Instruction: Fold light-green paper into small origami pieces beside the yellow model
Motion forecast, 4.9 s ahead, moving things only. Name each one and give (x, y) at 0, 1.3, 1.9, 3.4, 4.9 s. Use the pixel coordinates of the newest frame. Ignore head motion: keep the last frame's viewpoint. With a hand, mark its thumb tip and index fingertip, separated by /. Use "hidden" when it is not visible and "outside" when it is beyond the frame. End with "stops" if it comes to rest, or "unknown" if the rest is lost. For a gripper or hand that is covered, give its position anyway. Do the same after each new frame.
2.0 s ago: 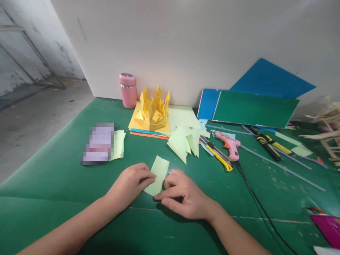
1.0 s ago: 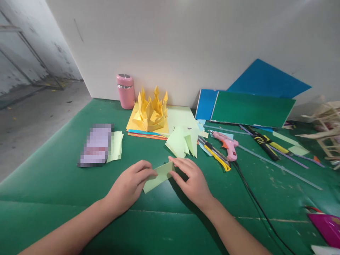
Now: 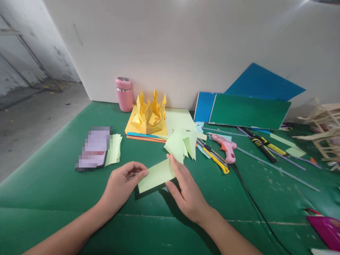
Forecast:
light-green folded paper sheet: (156, 176) (161, 183) (159, 178) stops
left hand: (148, 170)/(145, 173) (157, 193)/(159, 200) (152, 184)/(148, 193) (152, 183)/(153, 190) (141, 200)/(156, 205)
right hand: (167, 182)/(170, 156) (170, 193)/(169, 201) (170, 183)/(170, 188) (170, 180)/(171, 186) (171, 192)/(176, 199)

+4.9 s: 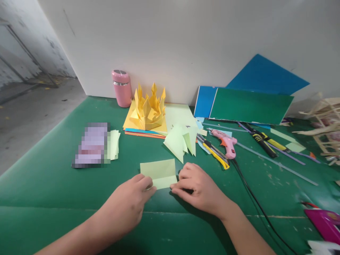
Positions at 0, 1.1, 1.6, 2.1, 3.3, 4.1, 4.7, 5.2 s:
light-green folded paper sheet: (158, 174) (160, 174) (164, 181) (163, 184) (163, 185) (163, 184) (162, 184) (156, 184)
left hand: (140, 197)/(155, 201) (153, 189)/(160, 193) (160, 195)/(162, 200) (157, 193)/(163, 196) (156, 192)/(161, 199) (154, 194)/(164, 196) (157, 199)/(162, 195) (164, 208)/(164, 189)
right hand: (171, 188)/(175, 195) (175, 172)/(170, 156) (173, 171)/(167, 169) (172, 181)/(165, 184) (174, 184)/(166, 188) (171, 187)/(167, 189) (170, 182)/(162, 180) (160, 185)/(144, 175)

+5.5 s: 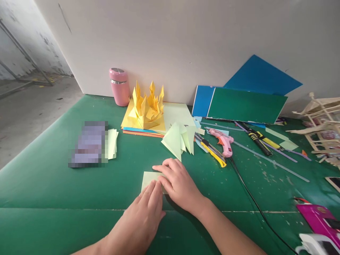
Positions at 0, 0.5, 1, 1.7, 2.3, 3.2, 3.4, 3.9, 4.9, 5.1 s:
light-green folded paper sheet: (156, 181) (158, 187) (160, 194) (163, 195) (160, 192) (163, 195) (163, 195) (162, 195) (157, 196) (154, 189)
left hand: (164, 207)/(163, 190) (154, 181)/(152, 168) (153, 181)/(156, 170) (162, 177)/(153, 179) (161, 176)/(151, 185) (161, 176)/(149, 186) (162, 177)/(149, 187) (160, 175)/(154, 185) (158, 174)/(149, 183) (156, 169)/(147, 177)
right hand: (161, 174)/(152, 168) (161, 181)/(156, 175) (158, 185)/(158, 185) (156, 180)/(168, 187) (151, 188)/(166, 191) (157, 177)/(169, 186) (159, 176)/(168, 186) (155, 180)/(170, 188) (159, 174)/(170, 188) (162, 174)/(158, 175)

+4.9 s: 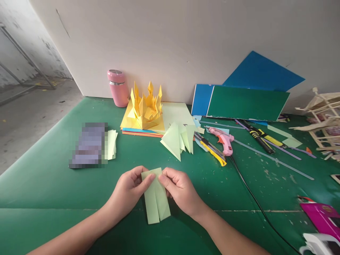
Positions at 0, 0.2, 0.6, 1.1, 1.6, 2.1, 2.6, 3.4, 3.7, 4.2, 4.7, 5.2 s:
light-green folded paper sheet: (156, 196) (153, 189) (153, 188) (154, 178) (156, 174) (154, 177) (152, 175) (156, 181) (157, 181) (155, 179) (155, 180) (155, 189)
left hand: (156, 174)/(148, 183) (154, 169)/(146, 178) (152, 167)/(145, 159) (152, 173)/(155, 168) (156, 182)/(158, 175) (156, 176)/(153, 163) (155, 171)/(148, 161) (162, 184)/(155, 168) (163, 185)/(155, 167) (161, 184)/(153, 169) (157, 173)/(151, 171) (153, 173)/(155, 176)
right hand: (157, 174)/(169, 188) (160, 174)/(156, 175) (154, 195)/(138, 195) (152, 187)/(148, 190) (154, 181)/(156, 184) (156, 179)/(162, 176) (151, 192)/(159, 165) (162, 180)/(155, 176) (163, 178)/(151, 177) (160, 175)/(155, 179) (159, 175)/(156, 178) (156, 185)/(164, 176)

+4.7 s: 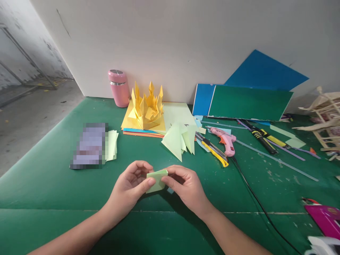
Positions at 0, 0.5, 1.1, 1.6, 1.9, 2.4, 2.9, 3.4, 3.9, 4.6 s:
light-green folded paper sheet: (157, 181) (156, 190) (156, 191) (157, 190) (158, 181) (157, 181) (156, 181) stops
left hand: (158, 174)/(152, 172) (155, 173)/(156, 177) (161, 180)/(155, 185) (161, 175)/(158, 182) (162, 179)/(155, 177) (157, 176)/(151, 177) (155, 176)/(149, 179) (155, 175)/(149, 178) (155, 174)/(150, 179) (146, 172)/(151, 180)
right hand: (160, 176)/(157, 179) (158, 186)/(166, 177) (154, 187)/(160, 184) (156, 185)/(162, 181) (160, 180)/(162, 173) (163, 172)/(166, 178) (163, 172)/(166, 179) (163, 172)/(165, 179) (163, 172)/(163, 177) (163, 175)/(164, 172)

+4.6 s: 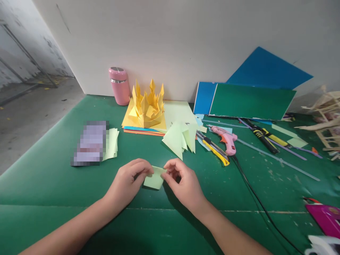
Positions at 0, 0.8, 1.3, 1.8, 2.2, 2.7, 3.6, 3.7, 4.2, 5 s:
light-green folded paper sheet: (155, 178) (155, 177) (156, 177) (153, 166) (157, 167) (160, 169) (155, 172) (155, 176) (156, 168) (158, 166)
left hand: (146, 170)/(152, 178) (153, 177)/(156, 174) (151, 173)/(157, 176) (150, 166)/(150, 164) (155, 168)/(149, 167) (160, 172)/(149, 177) (152, 167)/(148, 165) (154, 168)/(148, 164) (160, 175)/(149, 161) (149, 174)/(150, 169)
right hand: (163, 173)/(164, 170) (163, 174)/(163, 180) (161, 181)/(163, 189) (163, 179)/(166, 171) (163, 177)/(167, 168) (170, 167)/(169, 167) (162, 178)/(169, 187) (162, 177)/(167, 178) (162, 172)/(168, 163) (168, 171)/(167, 174)

